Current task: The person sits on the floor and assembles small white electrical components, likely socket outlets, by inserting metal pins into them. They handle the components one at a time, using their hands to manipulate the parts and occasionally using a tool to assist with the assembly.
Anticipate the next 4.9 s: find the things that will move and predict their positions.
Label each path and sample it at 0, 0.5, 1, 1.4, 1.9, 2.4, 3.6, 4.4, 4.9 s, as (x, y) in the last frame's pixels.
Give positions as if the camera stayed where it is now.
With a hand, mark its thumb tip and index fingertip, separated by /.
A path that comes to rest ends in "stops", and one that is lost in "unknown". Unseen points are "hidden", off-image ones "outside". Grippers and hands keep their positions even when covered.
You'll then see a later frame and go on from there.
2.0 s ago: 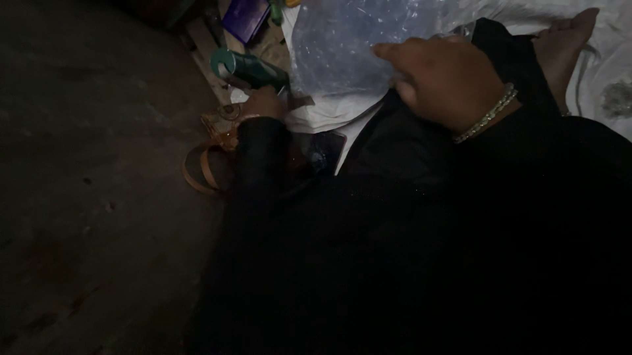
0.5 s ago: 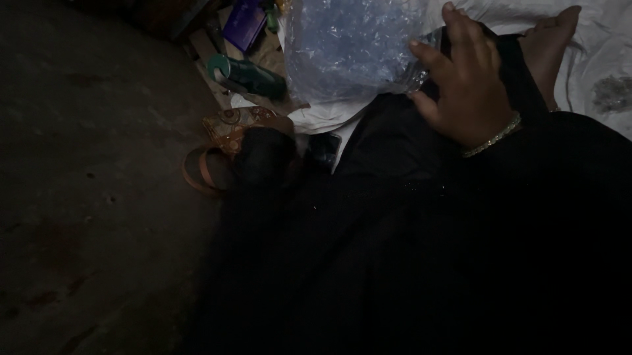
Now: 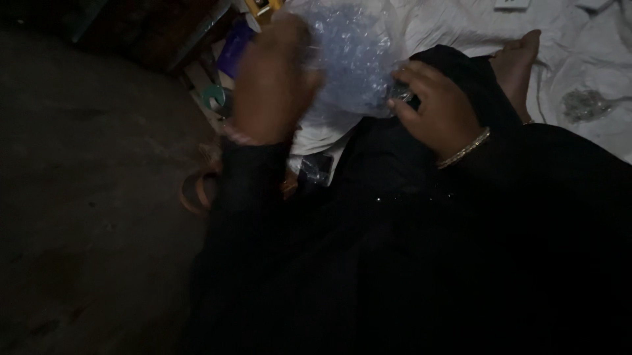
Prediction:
clear plastic bag with bluish contents: (348, 54) (329, 48) (345, 61) (332, 75) (339, 74) (337, 75) (319, 50) (335, 62) (331, 54)
small yellow-handled screwdriver: hidden hidden (349, 50) hidden hidden hidden (369, 54) hidden hidden
left hand: (316, 62)/(309, 41) (344, 91)/(345, 50) (338, 53)/(342, 12) (248, 64)/(240, 54) (320, 162)/(312, 158) (312, 165)/(308, 166) (365, 74)/(360, 66) (288, 33)/(258, 5) (264, 42)/(259, 49)
right hand: (391, 102)/(395, 70) (392, 105)/(396, 60) (392, 104)/(398, 60) (391, 103)/(398, 57) (397, 103)/(403, 60) (397, 102)/(403, 60) (389, 109)/(391, 66) (409, 110)/(392, 64) (391, 85)/(392, 77)

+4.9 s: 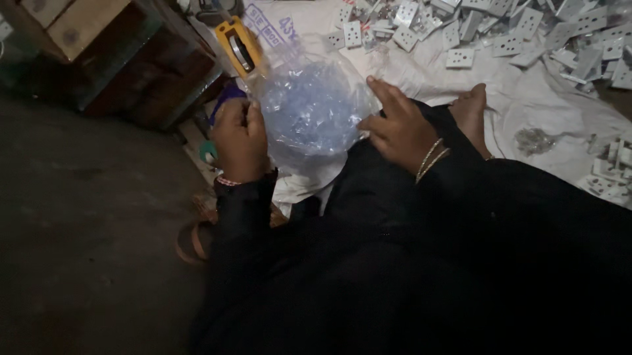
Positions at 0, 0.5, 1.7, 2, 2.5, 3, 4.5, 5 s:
clear plastic bag with bluish contents: (313, 110) (333, 107) (292, 119) (302, 80) (330, 84) (328, 86) (364, 104) (339, 82)
left hand: (255, 105)/(251, 110) (302, 98)/(303, 105) (320, 127)/(318, 129) (306, 108)/(308, 113) (363, 131)/(352, 103) (340, 121)/(345, 113) (355, 116)/(356, 102) (353, 112)/(316, 66)
right hand: (367, 133)/(367, 127) (359, 159)/(369, 147) (328, 146)/(331, 138) (338, 107)/(339, 102) (361, 111)/(369, 109) (334, 103)/(324, 80) (370, 110)/(373, 107) (348, 87)/(358, 78)

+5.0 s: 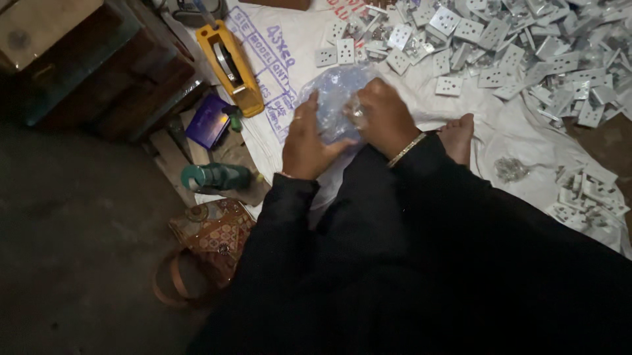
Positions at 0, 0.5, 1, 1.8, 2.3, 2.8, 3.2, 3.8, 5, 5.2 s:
clear plastic bag with bluish contents: (338, 106) (333, 126) (322, 130) (329, 131) (336, 132) (336, 132) (339, 128) (309, 127) (321, 136) (323, 138)
small yellow-handled screwdriver: hidden hidden hidden (280, 152) (289, 147) (294, 145) (298, 145) hidden hidden (290, 170)
left hand: (350, 138)/(315, 90) (316, 114)/(304, 114) (308, 128)/(299, 126) (319, 129)/(317, 131) (331, 127)/(328, 128) (335, 123)/(331, 128) (332, 117)/(329, 120) (305, 121)/(291, 117) (319, 139)/(307, 133) (328, 140)/(326, 140)
right hand: (347, 112)/(356, 103) (354, 150)/(346, 105) (330, 144)/(326, 130) (346, 144)/(348, 140) (353, 143)/(349, 140) (348, 144)/(343, 136) (415, 134)/(413, 118) (458, 234)/(464, 213) stops

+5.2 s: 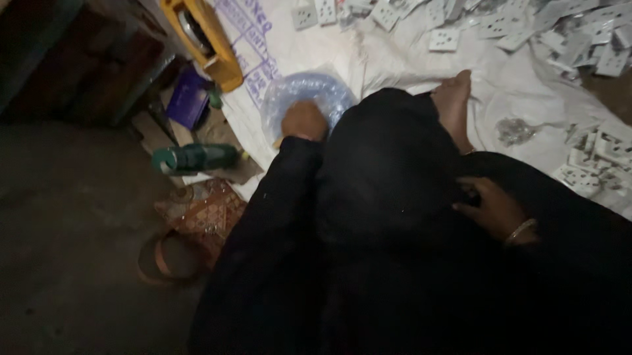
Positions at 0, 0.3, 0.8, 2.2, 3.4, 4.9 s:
clear plastic bag with bluish contents: (311, 108) (308, 105) (285, 101) (389, 155) (408, 177) (402, 178)
left hand: (316, 110)/(314, 111) (307, 102)/(304, 101) (269, 92)/(255, 82) (416, 95)/(411, 73) (453, 124)/(436, 90) (425, 141)/(422, 108)
right hand: (456, 207)/(460, 181) (457, 205)/(461, 177) (450, 196)/(462, 158) (373, 136)/(379, 93) (391, 160)/(389, 98) (391, 160)/(395, 127)

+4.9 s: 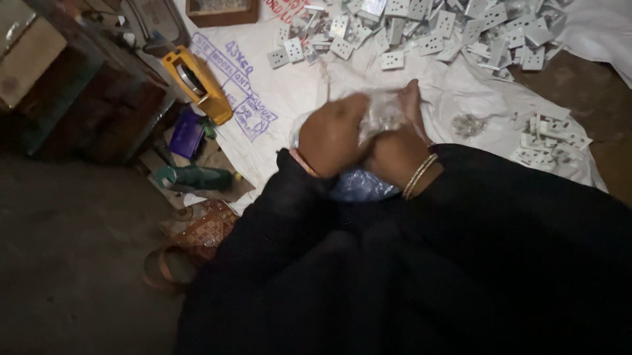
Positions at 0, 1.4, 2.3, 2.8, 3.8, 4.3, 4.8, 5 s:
clear plastic bag with bluish contents: (363, 163) (362, 162) (227, 95) (242, 134) (228, 138) (227, 142) (236, 143) (236, 143)
left hand: (373, 127)/(364, 100) (359, 122)/(355, 109) (187, 73)/(165, 61) (224, 111)/(202, 121) (216, 129)/(184, 124) (200, 148)/(167, 138) (160, 153)/(150, 156) (212, 132)/(174, 102)
right hand: (354, 151)/(352, 123) (367, 152)/(374, 149) (449, 149)/(453, 133) (443, 173)/(444, 163) stops

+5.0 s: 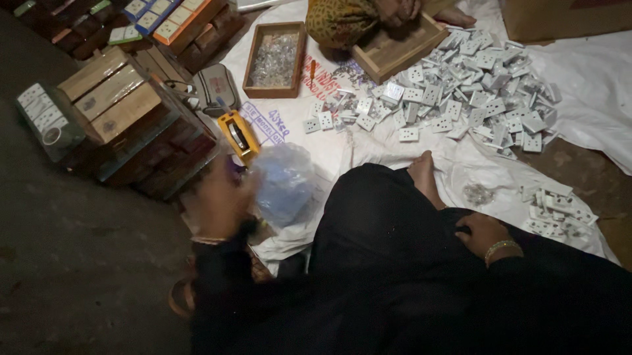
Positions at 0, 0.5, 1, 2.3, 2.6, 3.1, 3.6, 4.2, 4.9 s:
clear plastic bag with bluish contents: (281, 184) (304, 179) (285, 161) (261, 194) stops
left hand: (259, 174)/(233, 148) (327, 196)/(320, 172) (241, 152)/(243, 149) (211, 214)/(199, 211) (190, 208)/(181, 217) (315, 185)/(306, 175) (403, 250)/(401, 244) (401, 246)/(397, 242) (401, 244)/(396, 239)

